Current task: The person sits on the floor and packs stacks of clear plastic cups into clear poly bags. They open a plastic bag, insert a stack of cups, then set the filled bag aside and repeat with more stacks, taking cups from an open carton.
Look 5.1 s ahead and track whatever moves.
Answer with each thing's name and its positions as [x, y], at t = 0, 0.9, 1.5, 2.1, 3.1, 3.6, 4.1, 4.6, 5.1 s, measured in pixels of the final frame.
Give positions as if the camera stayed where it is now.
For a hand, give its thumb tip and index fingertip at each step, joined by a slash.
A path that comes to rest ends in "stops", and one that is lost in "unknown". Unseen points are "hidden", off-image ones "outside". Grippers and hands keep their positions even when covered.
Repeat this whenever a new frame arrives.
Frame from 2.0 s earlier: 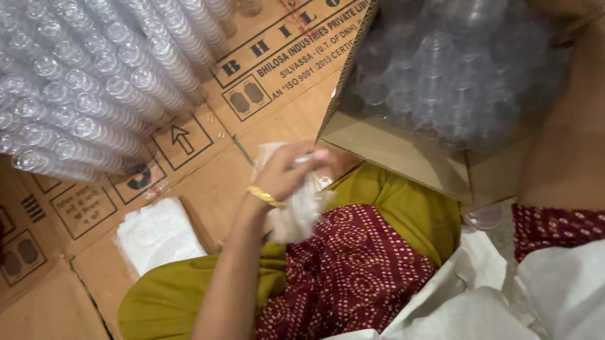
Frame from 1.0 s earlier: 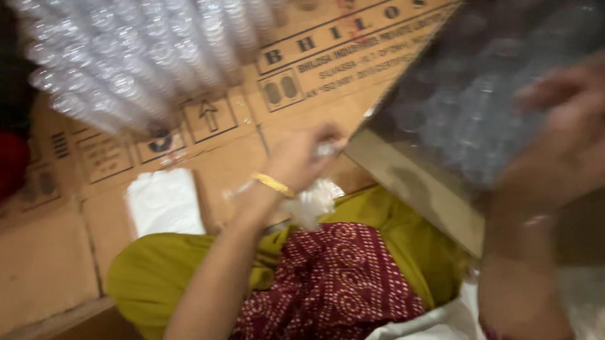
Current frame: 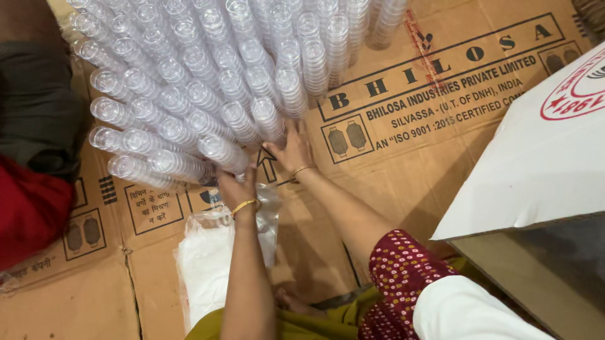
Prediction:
stack of clear plastic cups: [268, 121] [363, 218] [394, 245] [394, 245] [394, 245] [384, 225] [379, 215] [375, 230] [392, 255]
stack of clear plastic cups: [225, 154] [339, 184] [358, 189] [358, 189] [358, 189] [356, 181] [366, 179] [388, 193] [388, 180]
bunch of clear poly bags: [253, 222] [275, 224] [309, 241] [344, 247] [337, 251] [316, 234] [296, 224] [301, 236] [337, 259]
clear poly bag: hidden hidden hidden [366, 248] [371, 198] [368, 200] [364, 198] [360, 210] hidden
left hand: [255, 164]/[223, 159] [344, 204]/[330, 175] [322, 195]/[331, 197] [357, 215]/[354, 211] [348, 196]/[344, 201] [343, 190]/[336, 159] [356, 208]/[343, 188] [363, 220]/[356, 176] [355, 212]/[348, 217]
right hand: [266, 147]/[284, 115] [357, 230]/[365, 200] [373, 252]/[368, 236] [379, 218]/[377, 214] [373, 197]/[374, 188] [353, 219]/[365, 211] [355, 215]/[361, 207] [366, 213]/[368, 191] [357, 237]/[354, 229]

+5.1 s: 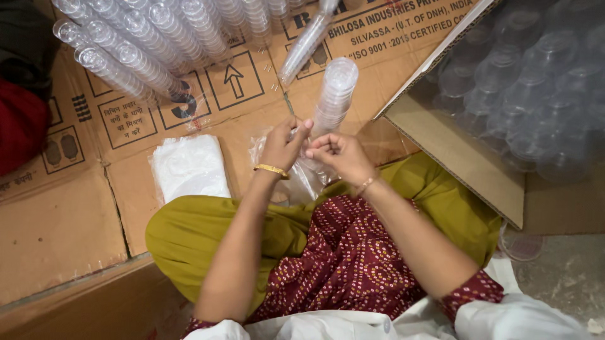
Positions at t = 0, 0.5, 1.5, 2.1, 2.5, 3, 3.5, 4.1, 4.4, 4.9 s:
stack of clear plastic cups: [322, 126] [322, 126] [322, 126] [488, 149] hidden hidden hidden hidden hidden hidden
stack of clear plastic cups: [337, 90] [337, 90] [337, 90] outside outside outside hidden hidden hidden hidden
bunch of clear poly bags: [295, 172] [311, 173] [307, 178] [297, 150] [289, 176] [287, 166] [280, 172] [268, 165] [245, 155] [240, 118]
clear poly bag: hidden [317, 173] [349, 114] outside outside outside hidden hidden hidden hidden
left hand: [309, 125]/[305, 134] [313, 141]/[316, 137] [314, 108]/[314, 118] [318, 112]/[321, 112] [304, 121]/[306, 123] [306, 123]/[306, 125] [301, 123]/[302, 125] [298, 124]/[301, 125] [281, 109]/[274, 102] [285, 90]/[274, 77]
right hand: [313, 150]/[311, 146] [322, 151]/[317, 150] [336, 137]/[337, 121] [412, 185]/[427, 178] outside outside outside outside [372, 175]/[367, 166] [348, 183]/[343, 171]

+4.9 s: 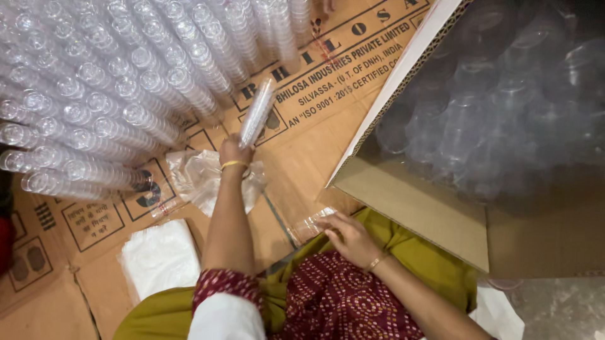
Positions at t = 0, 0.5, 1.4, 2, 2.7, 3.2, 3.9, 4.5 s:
stack of clear plastic cups: [257, 113] [260, 211] [283, 191] [283, 191] [283, 191] [290, 199] [294, 194] [288, 193]
stack of clear plastic cups: hidden hidden hidden hidden [209, 92] [205, 93] [231, 135] [296, 170]
bunch of clear poly bags: [214, 181] [187, 227] [283, 230] [285, 236] [284, 229] [232, 183] [201, 187] [220, 198]
clear poly bag: hidden hidden hidden [293, 235] [297, 195] [292, 208] [294, 200] [294, 192]
left hand: [253, 146]/[240, 136] [236, 226]/[236, 205] [266, 193]/[282, 200] [286, 201]/[289, 203] [282, 178]/[278, 184] [236, 122]/[209, 117] [257, 182]/[237, 161] [284, 200]/[267, 169]
right hand: [327, 231]/[320, 219] [294, 210]/[287, 175] [315, 192]/[309, 190] [302, 205]/[300, 204] [309, 185]/[311, 174] [295, 211]/[292, 189] [294, 204]/[290, 186] [297, 200]/[296, 184]

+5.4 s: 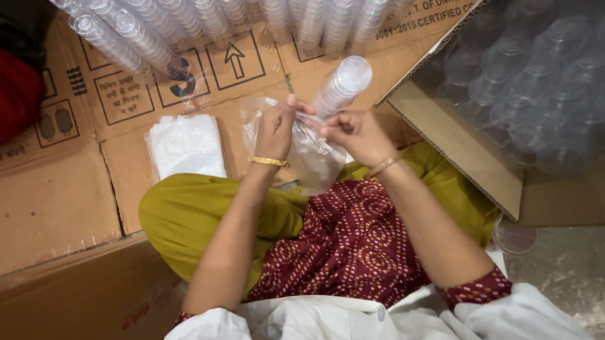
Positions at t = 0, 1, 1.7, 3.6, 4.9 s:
stack of clear plastic cups: hidden [230, 68] [230, 68] [230, 68] [287, 140]
bunch of clear poly bags: [301, 146] [326, 152] [302, 173] [273, 157] [205, 143]
clear poly bag: [317, 156] [336, 160] [341, 97] hidden hidden
left hand: [293, 97]/[310, 113] [324, 104]/[331, 109] [309, 84]/[302, 99] [270, 90]/[271, 96] [261, 147]/[256, 132]
right hand: [321, 131]/[320, 130] [355, 121]/[351, 116] [343, 95]/[342, 91] [513, 110]/[537, 81] [320, 154]/[318, 124]

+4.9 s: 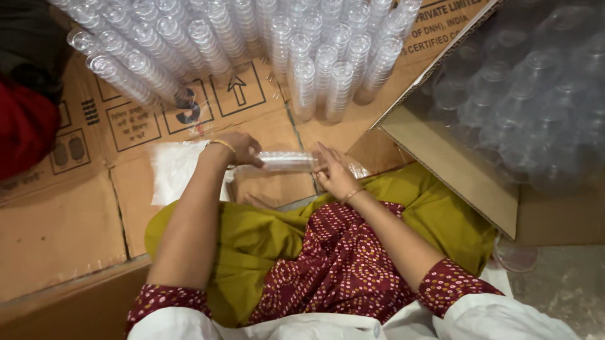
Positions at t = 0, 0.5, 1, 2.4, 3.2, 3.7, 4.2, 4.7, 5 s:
stack of clear plastic cups: [286, 161] [326, 137] [325, 135] [325, 135] [325, 135] [326, 140] [327, 135] [323, 143] [322, 138]
stack of clear plastic cups: [303, 90] [303, 90] [303, 90] [303, 90] [303, 90] [305, 88] [288, 74] [328, 111] [333, 104]
bunch of clear poly bags: [208, 165] [285, 167] [296, 180] [301, 177] [271, 160] [249, 142] [244, 96] [243, 116] [251, 149]
clear poly bag: hidden hidden hidden [310, 179] [325, 142] [327, 143] [328, 132] [324, 145] [324, 147]
left hand: [263, 168]/[258, 153] [309, 120]/[311, 114] [296, 133]/[310, 143] [316, 146]/[314, 150] [312, 136]/[305, 139] [315, 123]/[293, 99] [309, 121]/[295, 102] [321, 144]/[317, 105] [289, 125]/[291, 114]
right hand: [320, 173]/[317, 145] [321, 156]/[330, 140] [333, 157]/[328, 162] [321, 157]/[319, 159] [338, 148]/[343, 138] [317, 162]/[328, 137] [319, 157]/[332, 133] [323, 154]/[330, 127] [342, 147]/[348, 143]

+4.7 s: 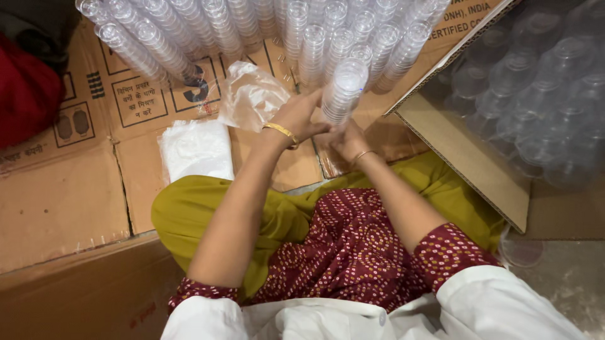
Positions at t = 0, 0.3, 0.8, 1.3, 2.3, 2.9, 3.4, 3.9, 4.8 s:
stack of clear plastic cups: [333, 127] [333, 122] [333, 122] [333, 122] [333, 122] [333, 122] [340, 116] [529, 168] hidden
stack of clear plastic cups: [345, 90] [349, 84] [349, 84] [349, 84] [349, 84] [349, 84] [329, 75] outside hidden
bunch of clear poly bags: [251, 96] [257, 132] [305, 151] [322, 156] [371, 149] [350, 86] [338, 97] outside hidden
clear poly bag: [331, 132] [331, 134] hidden hidden hidden hidden hidden [491, 172] hidden
left hand: [329, 129]/[327, 89] [297, 109]/[299, 98] [304, 123]/[304, 116] [321, 139]/[325, 138] [323, 86]/[321, 99] [318, 95]/[314, 99] [325, 100]/[326, 91] [348, 87]/[344, 91] [271, 111]/[273, 113]
right hand: [329, 142]/[337, 115] [348, 135]/[354, 131] [321, 149]/[319, 150] [339, 152]/[343, 143] [437, 103]/[415, 121] [361, 91]/[351, 87] [326, 140]/[328, 130] [499, 177]/[507, 169] outside

